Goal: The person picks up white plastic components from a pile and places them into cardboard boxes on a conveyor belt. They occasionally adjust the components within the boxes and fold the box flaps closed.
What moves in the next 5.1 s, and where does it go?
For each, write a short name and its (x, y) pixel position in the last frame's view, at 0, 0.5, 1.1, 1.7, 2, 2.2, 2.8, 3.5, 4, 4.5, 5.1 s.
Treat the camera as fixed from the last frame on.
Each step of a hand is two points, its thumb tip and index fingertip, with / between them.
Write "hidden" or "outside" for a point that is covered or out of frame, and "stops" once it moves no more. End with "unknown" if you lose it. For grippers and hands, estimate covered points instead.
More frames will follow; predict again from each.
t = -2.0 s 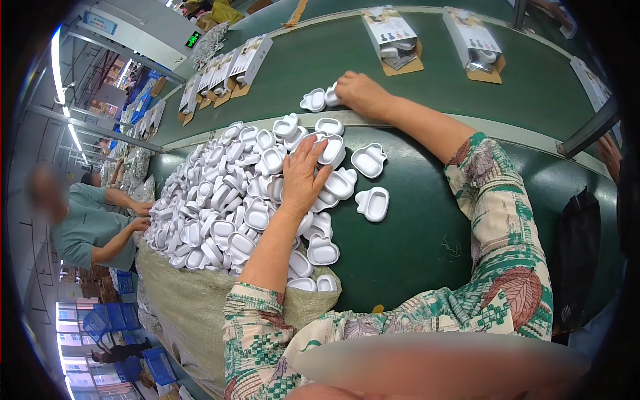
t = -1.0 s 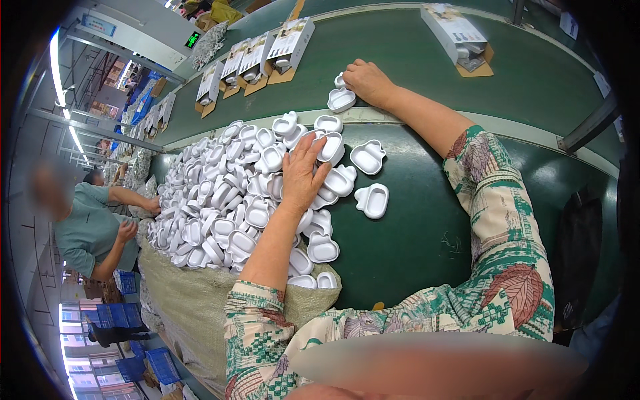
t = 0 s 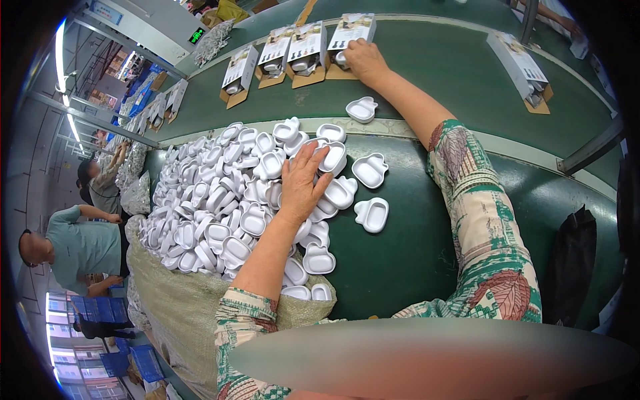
white plastic component: (362, 109) (380, 113) (384, 62) hidden hidden hidden hidden hidden hidden hidden hidden
white plastic component: (331, 133) (331, 133) (331, 133) (364, 85) (398, 52) hidden hidden hidden hidden hidden hidden
white plastic component: (370, 170) (370, 170) (370, 170) (370, 170) (370, 170) (370, 170) (401, 93) hidden hidden hidden hidden
white plastic component: (372, 214) (372, 214) (372, 214) (372, 214) (372, 214) (372, 214) (372, 214) (372, 214) (372, 214) (373, 213) (357, 173)
white plastic component: (333, 157) (333, 157) (333, 157) (333, 157) (333, 157) (333, 157) (333, 157) (326, 149) (334, 137) (340, 126) (350, 106)
left hand: (330, 177)/(325, 150) (330, 175)/(326, 148) (334, 175)/(330, 149) (331, 175)/(329, 149) (325, 173)/(326, 148) (324, 173)/(324, 146) (326, 172)/(326, 146) (329, 172)/(323, 142) (329, 169)/(323, 144) (368, 264)/(393, 228) (348, 189)/(350, 161)
right hand: (349, 60)/(348, 58) (389, 131)/(391, 122) (388, 56)/(384, 51) (372, 90)/(370, 82) (408, 48)/(407, 44) (383, 89)/(385, 85) (409, 103)/(411, 99) (343, 173)/(331, 161) (349, 152)/(350, 144) (349, 137)/(351, 131) (360, 118)/(362, 113)

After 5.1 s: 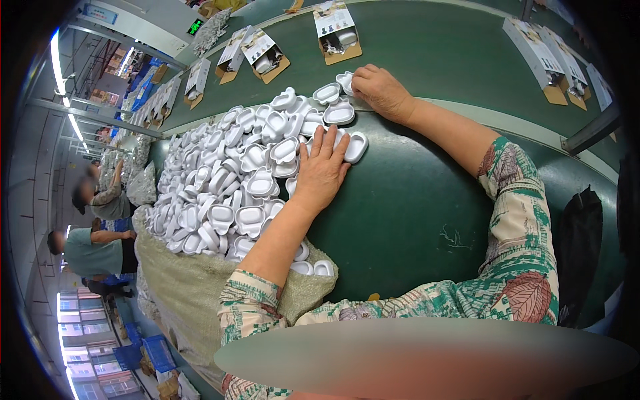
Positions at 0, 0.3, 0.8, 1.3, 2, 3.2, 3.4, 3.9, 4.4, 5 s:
white plastic component: (346, 82) (357, 45) hidden hidden hidden hidden hidden hidden hidden hidden
white plastic component: (327, 93) (327, 93) (341, 91) (345, 51) hidden hidden hidden hidden hidden hidden
white plastic component: (340, 113) (340, 113) (340, 113) (340, 113) (329, 106) hidden hidden hidden hidden hidden
white plastic component: (284, 99) (284, 99) (284, 99) (284, 99) (284, 99) (286, 89) (315, 57) hidden hidden hidden
white plastic component: hidden hidden hidden hidden hidden (300, 103) (300, 103) (300, 103) (308, 93) (320, 65)
right hand: (357, 94)/(358, 89) (366, 55)/(361, 50) (372, 99)/(368, 95) (365, 57)/(361, 55) (356, 111)/(353, 107) (301, 90)/(300, 86) (331, 61)/(330, 58) (331, 50)/(326, 48) (318, 91)/(313, 92) (330, 69)/(330, 67)

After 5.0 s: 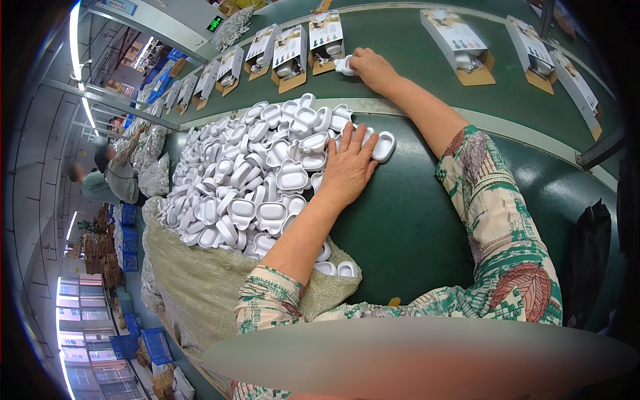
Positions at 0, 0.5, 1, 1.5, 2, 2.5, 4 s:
white plastic component: (383, 146) (383, 146) (383, 146) (383, 146) (375, 140) (382, 43) hidden
white plastic component: (345, 66) (358, 48) hidden hidden hidden hidden hidden
white plastic component: (340, 117) (340, 117) (338, 118) (386, 57) hidden hidden hidden
left hand: (372, 163)/(375, 136) (373, 164)/(376, 136) (373, 163)/(374, 137) (360, 155)/(353, 130) (342, 146)/(328, 125) (351, 149)/(344, 126) (351, 150)/(351, 135)
right hand: (355, 71)/(354, 69) (366, 47)/(363, 45) (353, 115)/(349, 112) (398, 55)/(396, 52) (383, 151)/(381, 141) (390, 44)/(388, 41) (432, 46)/(430, 38)

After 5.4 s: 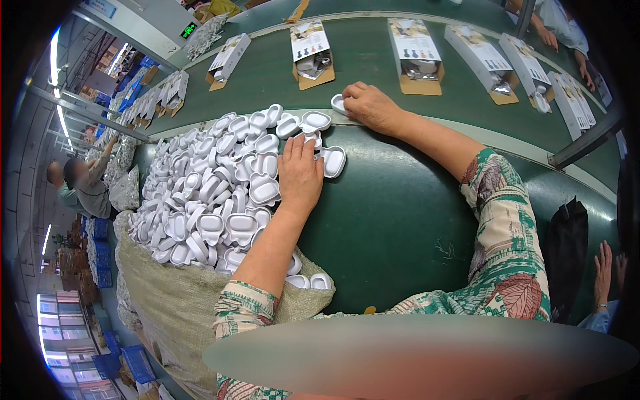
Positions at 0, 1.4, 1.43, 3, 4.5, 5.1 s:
white plastic component: hidden hidden hidden (290, 123) (290, 123) (337, 63)
white plastic component: hidden hidden hidden (325, 157) (354, 165) (347, 147)
left hand: (319, 160)/(311, 141) (278, 151)/(263, 137) (273, 152)/(257, 140) (309, 151)/(298, 142) (354, 200)/(357, 162) (346, 174)/(349, 148)
right hand: (349, 116)/(347, 107) (324, 135)/(321, 129) (323, 133)/(324, 129) (368, 53)/(363, 49) (339, 85)/(332, 77) (345, 67)/(343, 65)

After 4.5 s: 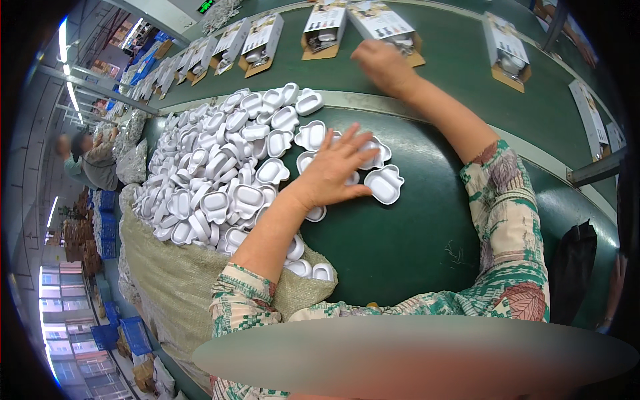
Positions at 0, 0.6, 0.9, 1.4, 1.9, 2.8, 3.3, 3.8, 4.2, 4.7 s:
white plastic component: (309, 101) (362, 44) (389, 35) hidden hidden hidden hidden hidden hidden hidden
white plastic component: (384, 184) (384, 184) (384, 184) (384, 184) (350, 113) (371, 113) (371, 113) (371, 113) (388, 81) hidden
white plastic component: (372, 153) (367, 132) (357, 98) (355, 93) (376, 58) hidden hidden hidden hidden hidden
white plastic component: hidden hidden hidden (328, 102) (328, 102) (340, 88) (370, 71) hidden hidden hidden
white plastic component: hidden hidden hidden hidden hidden (320, 98) (320, 98) (320, 98) (356, 103) (363, 103)
white plastic component: hidden hidden hidden hidden hidden (342, 123) (342, 123) (342, 123) (369, 135) (374, 135)
left hand: (368, 190)/(375, 150) (363, 161)/(368, 134) (363, 121)/(360, 99) (350, 225)/(365, 185) (358, 162)/(361, 125) (336, 141)/(322, 114) (348, 141)/(336, 111) unknown
right hand: (363, 66)/(356, 57) (371, 49)/(369, 46) (390, 38)/(390, 32) (367, 104)/(364, 101) (388, 70)/(383, 65) (359, 93)/(356, 90) (393, 78)/(394, 75) (409, 79)/(409, 69) (405, 91)/(406, 86) (399, 79)/(396, 69)

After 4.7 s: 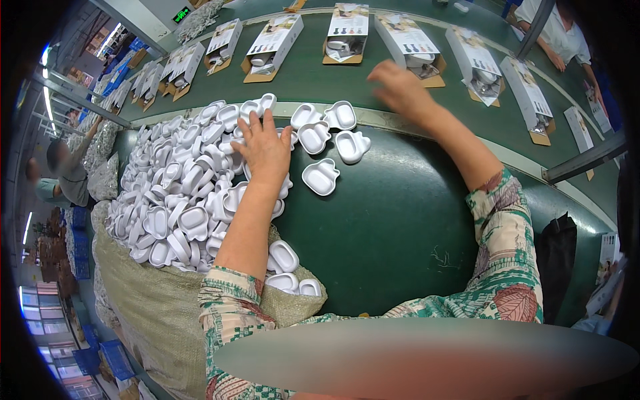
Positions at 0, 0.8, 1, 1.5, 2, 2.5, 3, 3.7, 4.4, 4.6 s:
white plastic component: (341, 115) (396, 50) hidden hidden hidden hidden hidden hidden hidden hidden
white plastic component: (351, 146) (351, 146) (351, 146) (364, 87) hidden hidden hidden hidden hidden hidden
white plastic component: (314, 137) (314, 137) (314, 137) (314, 137) (325, 142) (340, 106) hidden hidden hidden hidden
white plastic component: (305, 116) (305, 116) (305, 116) (305, 116) (305, 116) (305, 116) (305, 116) (389, 63) hidden hidden
white plastic component: hidden hidden hidden (281, 125) (292, 125) (295, 126) (284, 129) (324, 115) (322, 110) (377, 85)
white plastic component: hidden hidden hidden hidden hidden hidden (302, 126) (346, 136) stops
white plastic component: hidden (288, 142) (294, 141) (298, 143) (303, 148) (306, 150) (339, 168) stops
left hand: (287, 131)/(265, 113) (273, 132)/(258, 119) (289, 133)/(275, 116) (288, 134)/(270, 116) (299, 136)/(284, 115) (300, 138)/(288, 118) (295, 135)/(280, 115) (327, 133)/(322, 109) (440, 339)/(454, 356) (438, 337)/(446, 351)
right hand: (377, 91)/(374, 81) (412, 53)/(409, 48) (388, 87)/(388, 76) (367, 101)/(368, 91) (348, 136)/(337, 131) (359, 114)/(360, 108) (364, 62)/(361, 54) (387, 67)/(390, 59) (337, 119)/(334, 116) (387, 96)/(383, 91)

